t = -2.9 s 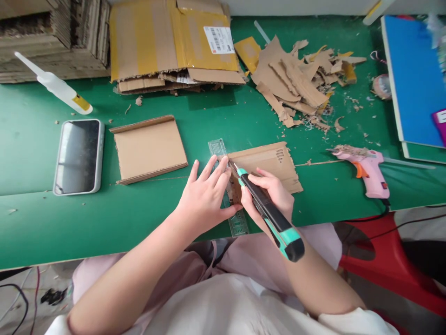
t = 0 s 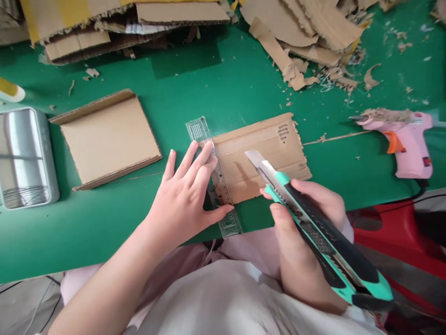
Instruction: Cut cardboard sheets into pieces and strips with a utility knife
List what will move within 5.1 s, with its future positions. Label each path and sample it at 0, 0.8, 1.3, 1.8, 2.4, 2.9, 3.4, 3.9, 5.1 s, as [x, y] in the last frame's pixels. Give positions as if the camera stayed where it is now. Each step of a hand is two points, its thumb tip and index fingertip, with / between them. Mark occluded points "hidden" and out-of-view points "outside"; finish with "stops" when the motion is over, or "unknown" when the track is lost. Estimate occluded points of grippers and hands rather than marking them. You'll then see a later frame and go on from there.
black and teal utility knife: [315, 226] [291, 224] [287, 223] [287, 223] [288, 222] [287, 223] [287, 224] hidden [300, 146]
right hand: [263, 209]/[290, 182] [253, 202]/[268, 174] [251, 204]/[266, 176] [251, 203]/[263, 176] [252, 201]/[263, 173] [251, 201]/[264, 173] [251, 202]/[262, 176] unknown

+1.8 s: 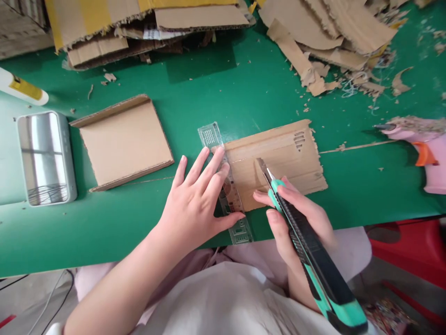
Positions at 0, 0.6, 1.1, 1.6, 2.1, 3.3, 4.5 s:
black and teal utility knife: [305, 239] [307, 238] [305, 239] [304, 240] hidden [327, 162] [309, 181]

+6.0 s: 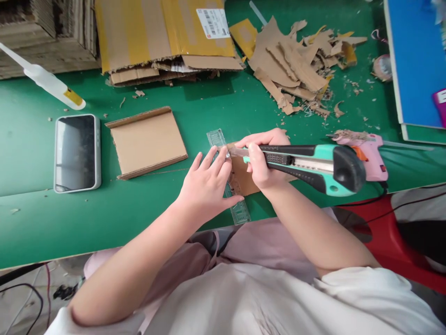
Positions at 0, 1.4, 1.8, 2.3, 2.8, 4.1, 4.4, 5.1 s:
black and teal utility knife: [291, 162] [289, 162] [274, 165] [292, 164] [288, 170] [293, 170] [286, 148] [300, 167]
right hand: [249, 145]/[247, 150] [250, 145]/[245, 150] [237, 151]/[237, 153] [250, 147]/[246, 152] [242, 154]/[241, 158] [250, 154]/[247, 158] [243, 149]/[242, 154] [254, 152]/[247, 156]

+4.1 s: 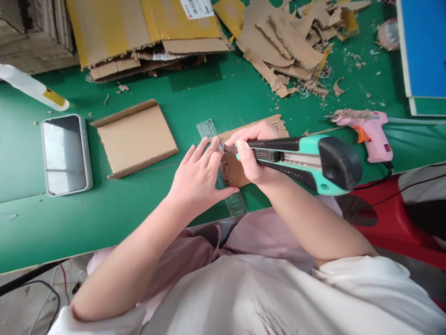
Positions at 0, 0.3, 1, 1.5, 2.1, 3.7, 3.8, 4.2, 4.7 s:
black and teal utility knife: [284, 156] [275, 133] [291, 153] [270, 168] [295, 165] [281, 176] [294, 166] [313, 166] [309, 166]
right hand: [237, 143]/[235, 148] [231, 138]/[231, 144] [241, 140]/[236, 146] [232, 149]/[233, 157] [241, 149]/[235, 156] [231, 158]/[233, 164] [239, 151]/[236, 157] [254, 145]/[242, 155] [255, 143]/[248, 154]

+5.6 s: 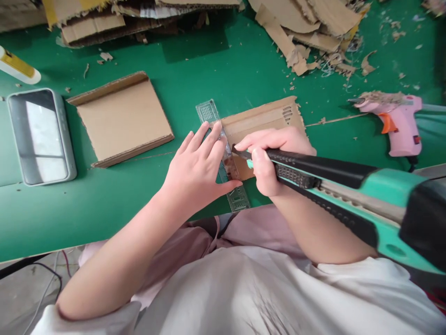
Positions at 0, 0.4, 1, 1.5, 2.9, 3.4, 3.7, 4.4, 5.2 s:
black and teal utility knife: [317, 183] [308, 166] [322, 173] [336, 179] [298, 193] [340, 181] [333, 178] [345, 185] [365, 179]
right hand: [250, 148]/[246, 156] [244, 145]/[238, 150] unknown

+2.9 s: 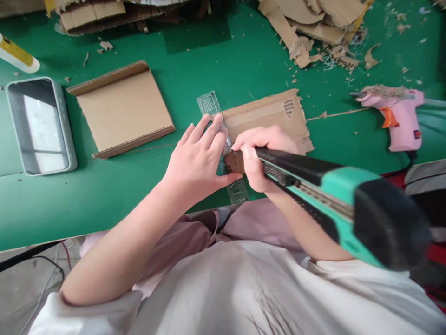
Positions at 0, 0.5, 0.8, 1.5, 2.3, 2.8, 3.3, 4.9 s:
black and teal utility knife: [296, 182] [338, 169] [330, 166] [342, 172] [362, 166] [345, 177] [344, 180] hidden
right hand: [241, 145]/[237, 152] [259, 137]/[247, 150] [256, 139]/[246, 153] [262, 144]/[257, 159] [268, 140]/[257, 155] [266, 145]/[258, 160] [263, 149]/[253, 158] unknown

